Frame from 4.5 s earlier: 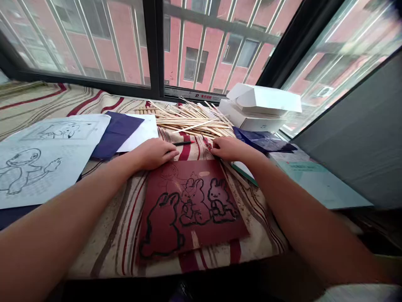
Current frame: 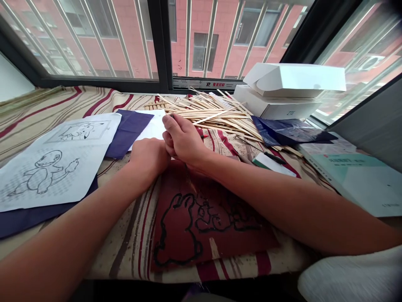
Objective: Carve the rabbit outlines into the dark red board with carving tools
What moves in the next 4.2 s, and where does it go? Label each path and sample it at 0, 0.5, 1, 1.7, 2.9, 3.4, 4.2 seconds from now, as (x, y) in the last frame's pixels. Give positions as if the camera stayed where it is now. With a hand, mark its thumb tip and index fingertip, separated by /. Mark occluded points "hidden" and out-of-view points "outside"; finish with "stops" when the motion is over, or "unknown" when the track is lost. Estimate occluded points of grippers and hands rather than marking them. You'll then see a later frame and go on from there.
thin black-handled needle carving tool: hidden hidden (250, 105) (243, 152) stops
white and green sanding block: (274, 166) (274, 166) (274, 166) (274, 166) (233, 153) (211, 185) (271, 152)
gray-brown handled carving chisel: (245, 159) (245, 159) (245, 159) (245, 159) hidden hidden (272, 168)
right hand: (162, 115)/(172, 127) (158, 118)/(168, 128) (241, 56)/(232, 88) (277, 172)/(270, 159) (240, 170)/(221, 159) (238, 178)/(217, 164) (270, 168)/(272, 169)

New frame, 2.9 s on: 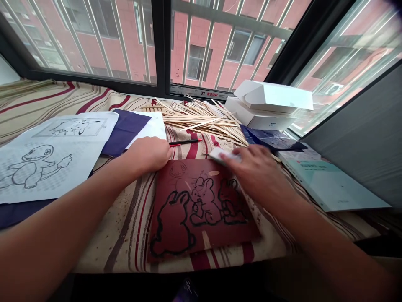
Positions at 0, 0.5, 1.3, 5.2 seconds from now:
white and green sanding block: (224, 156) (204, 184) (261, 162) (261, 162)
gray-brown handled carving chisel: hidden hidden (256, 171) (178, 142)
right hand: (230, 171)/(213, 161) (228, 179)/(209, 166) (254, 171)/(256, 172) (163, 139)/(174, 139)

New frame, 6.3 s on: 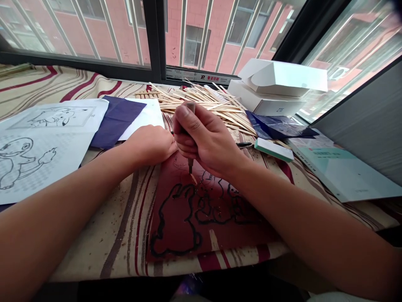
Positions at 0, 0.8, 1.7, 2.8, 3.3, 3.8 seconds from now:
gray-brown handled carving chisel: (190, 141) (191, 143) (189, 140) (187, 141) (163, 148) (231, 124)
right hand: (165, 97)/(187, 129) (159, 108)/(190, 133) (164, 102)/(182, 131) (163, 100)/(177, 134) (129, 134)/(168, 155) (227, 70)/(225, 128)

